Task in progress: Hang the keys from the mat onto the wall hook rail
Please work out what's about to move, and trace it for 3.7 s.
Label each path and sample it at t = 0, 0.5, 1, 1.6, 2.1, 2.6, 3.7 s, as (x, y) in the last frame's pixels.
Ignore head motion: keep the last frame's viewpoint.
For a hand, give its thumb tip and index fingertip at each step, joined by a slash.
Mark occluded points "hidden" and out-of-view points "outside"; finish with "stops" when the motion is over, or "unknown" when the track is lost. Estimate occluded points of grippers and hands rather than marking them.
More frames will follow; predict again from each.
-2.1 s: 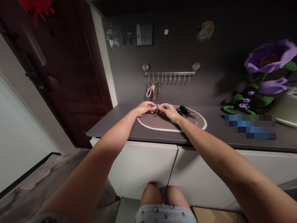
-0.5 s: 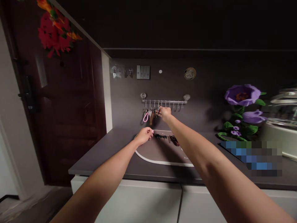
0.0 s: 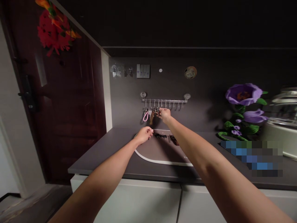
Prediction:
small black-headed key set: (157, 136) (157, 136) (157, 136) (157, 136) (158, 137) (158, 134) (163, 126)
left hand: (153, 130)/(153, 133) (152, 132)/(152, 134) (154, 135)/(154, 134) (154, 135)/(156, 135) (154, 133)/(155, 134) (159, 131)/(159, 131) (159, 126)/(159, 127)
right hand: (159, 109)/(159, 109) (160, 115)/(161, 115) (163, 131)/(163, 129) (160, 136)/(160, 134) (160, 136)/(159, 135) (161, 132)/(159, 131) (165, 123)/(165, 124)

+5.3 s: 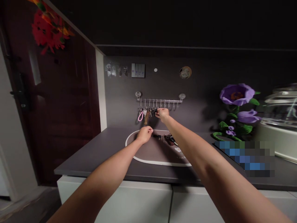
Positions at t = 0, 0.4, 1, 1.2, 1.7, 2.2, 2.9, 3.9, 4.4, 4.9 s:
small black-headed key set: (159, 137) (159, 137) (159, 137) (159, 137) (159, 137) (155, 133) (155, 134) (158, 131) (160, 123) (161, 110)
left hand: (151, 131)/(153, 132) (151, 131)/(153, 131) (153, 136)/(154, 135) (153, 136)/(153, 136) (152, 134)/(152, 138) (151, 129)/(152, 132) (153, 128)/(154, 130) (155, 130)/(156, 133) (154, 131)/(156, 135) (156, 133)/(157, 137)

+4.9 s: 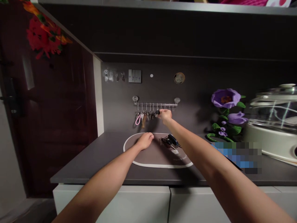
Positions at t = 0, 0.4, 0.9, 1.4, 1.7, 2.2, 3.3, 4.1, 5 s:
left hand: (153, 136)/(154, 140) (152, 136)/(154, 139) (152, 136)/(154, 140) (151, 137)/(153, 140) (152, 138)/(152, 140) (154, 139)/(154, 140) (162, 142)/(164, 142) (161, 136)/(161, 138) (160, 128)/(161, 128)
right hand: (160, 111)/(159, 111) (158, 111)/(157, 110) (159, 113)/(158, 113) (158, 114)/(157, 114) (159, 117)/(159, 115) (163, 124)/(163, 123) (171, 135)/(168, 137) (170, 137)/(168, 138) (169, 134)/(167, 134)

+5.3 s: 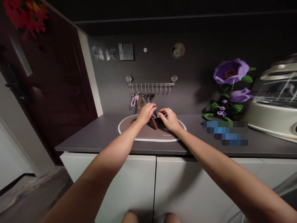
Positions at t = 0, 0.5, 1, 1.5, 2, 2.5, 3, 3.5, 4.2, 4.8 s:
key bunch with brown leather strap: (155, 121) (155, 121) (156, 120) (164, 106) (159, 99) (157, 100) stops
left hand: (156, 108)/(156, 107) (159, 110)/(160, 110) (158, 110)/(159, 107) (154, 108)/(154, 109) (154, 109)/(155, 112) (153, 110)/(154, 112) (153, 110)/(154, 112) (153, 110)/(154, 113) (154, 111)/(155, 114) (155, 114)/(156, 116)
right hand: (160, 113)/(159, 113) (160, 113)/(158, 112) (161, 112)/(161, 112) (165, 95)/(166, 97) (160, 90)/(160, 91) (158, 91)/(160, 92) (158, 93)/(158, 94) (159, 95)/(158, 95) (158, 98)/(159, 96) (169, 114)/(168, 113)

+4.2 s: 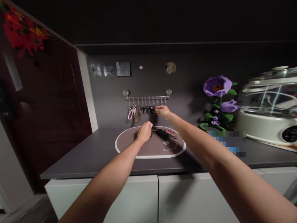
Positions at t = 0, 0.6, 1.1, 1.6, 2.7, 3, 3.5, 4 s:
metal keys on ring: (171, 135) (171, 135) (171, 135) (169, 135) (167, 135) (168, 135) (167, 132) (163, 127)
left hand: (151, 124)/(152, 127) (153, 127)/(154, 129) (154, 129)/(155, 131) (155, 130)/(156, 132) (154, 128)/(155, 130) (155, 128)/(156, 131) (157, 129)/(157, 131) (155, 128)/(156, 128)
right hand: (155, 110)/(155, 109) (166, 126)/(166, 125) (169, 140)/(168, 139) (167, 139)/(167, 139) (170, 133)/(169, 135) (170, 132)/(169, 132) (169, 126)/(169, 127) (164, 116)/(164, 117)

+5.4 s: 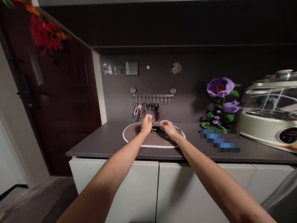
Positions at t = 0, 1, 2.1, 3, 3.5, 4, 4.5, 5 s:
metal keys on ring: (155, 123) (158, 123) hidden (160, 110) stops
black and green car key fob: (156, 128) (156, 128) (156, 128) (156, 128) (156, 128) (158, 128) (158, 125) (157, 121)
left hand: (150, 116)/(153, 118) (156, 118)/(157, 118) (153, 119)/(154, 121) (152, 120)/(153, 121) (156, 126)/(155, 123) (158, 130)/(156, 127) (157, 127)/(158, 124) (155, 122)/(156, 119)
right hand: (160, 124)/(160, 123) (159, 117)/(159, 119) unknown

